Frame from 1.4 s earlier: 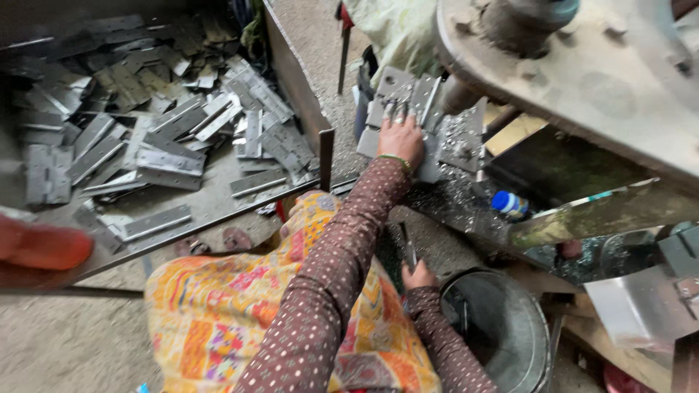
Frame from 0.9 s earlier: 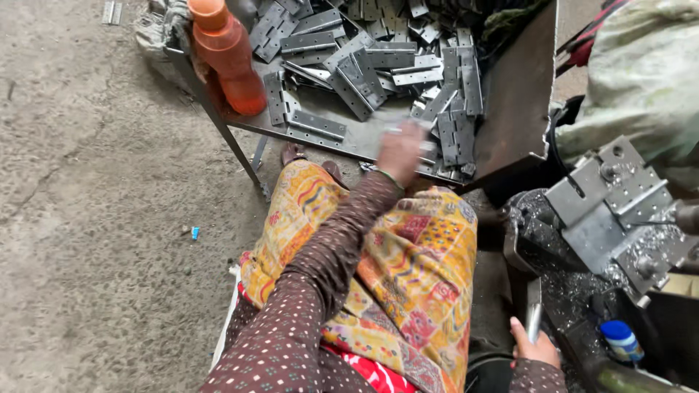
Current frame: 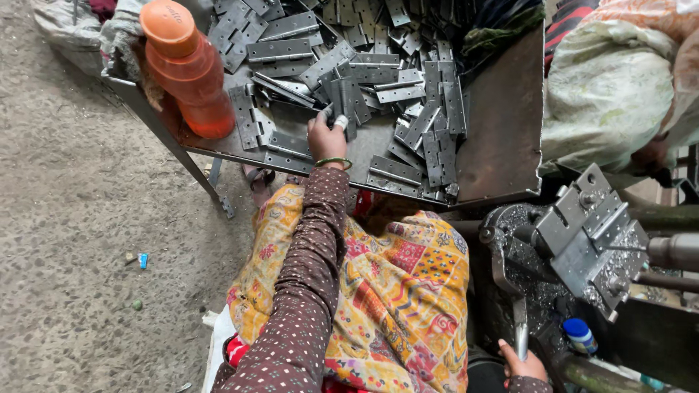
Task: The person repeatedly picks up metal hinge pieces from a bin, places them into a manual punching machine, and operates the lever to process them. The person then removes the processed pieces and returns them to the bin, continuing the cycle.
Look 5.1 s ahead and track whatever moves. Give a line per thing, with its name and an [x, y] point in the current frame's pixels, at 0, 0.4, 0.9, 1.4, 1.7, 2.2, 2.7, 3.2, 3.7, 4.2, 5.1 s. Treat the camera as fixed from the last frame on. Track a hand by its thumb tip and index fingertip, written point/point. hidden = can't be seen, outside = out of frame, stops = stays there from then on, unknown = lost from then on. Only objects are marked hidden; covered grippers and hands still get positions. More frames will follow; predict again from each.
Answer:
steel butt hinge: [347, 102] [369, 132] [521, 185] [515, 189] [517, 197] [577, 256] [590, 263] [588, 265] [596, 245] [587, 244] [604, 242]
metal machine lever: [521, 333] [508, 327] [506, 328] [494, 327] [493, 328] [491, 327] [494, 328] [460, 320] stops
left hand: [343, 118]/[322, 102] [356, 136]/[343, 119] [511, 174]/[503, 151] [507, 178]/[498, 160] [508, 187]/[498, 170] [549, 262]/[563, 233] [566, 284]/[562, 269] [557, 281]/[562, 266] [565, 262]/[565, 248] [559, 261]/[557, 248] [572, 262]/[568, 251]
right hand: [496, 341]/[498, 355] [491, 335]/[494, 353] [490, 339]/[490, 354] [482, 336]/[484, 348] [480, 338]/[484, 348] [476, 337]/[483, 347] [482, 338]/[487, 350] [450, 331]/[453, 339] [456, 329]/[459, 340] [452, 327]/[451, 337] [454, 330]/[456, 340]

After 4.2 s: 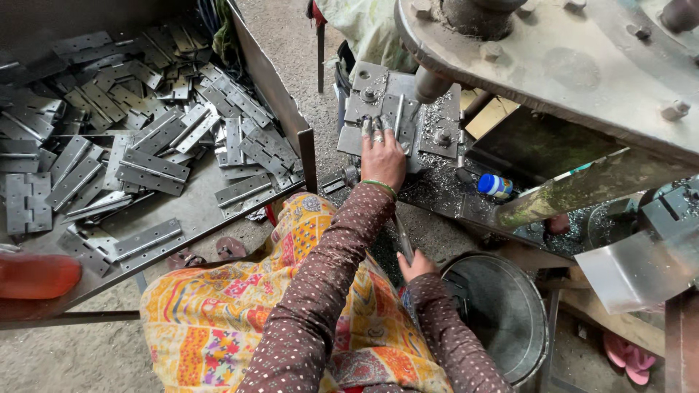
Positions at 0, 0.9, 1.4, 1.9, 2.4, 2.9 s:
steel butt hinge: [398, 118] [402, 107] [409, 87] [407, 156] [391, 128] [403, 144]
metal machine lever: [403, 240] [405, 241] [403, 238] [419, 232] stops
left hand: [393, 147]/[388, 138] [398, 141]/[394, 134] [398, 123]/[397, 124] [399, 188]/[399, 172] [418, 140]/[416, 129] [409, 171]/[396, 153]
right hand: [401, 253]/[410, 260] [401, 255]/[413, 260] [397, 248]/[410, 251] [416, 238]/[436, 233] [414, 244]/[431, 242] [410, 249]/[426, 245]

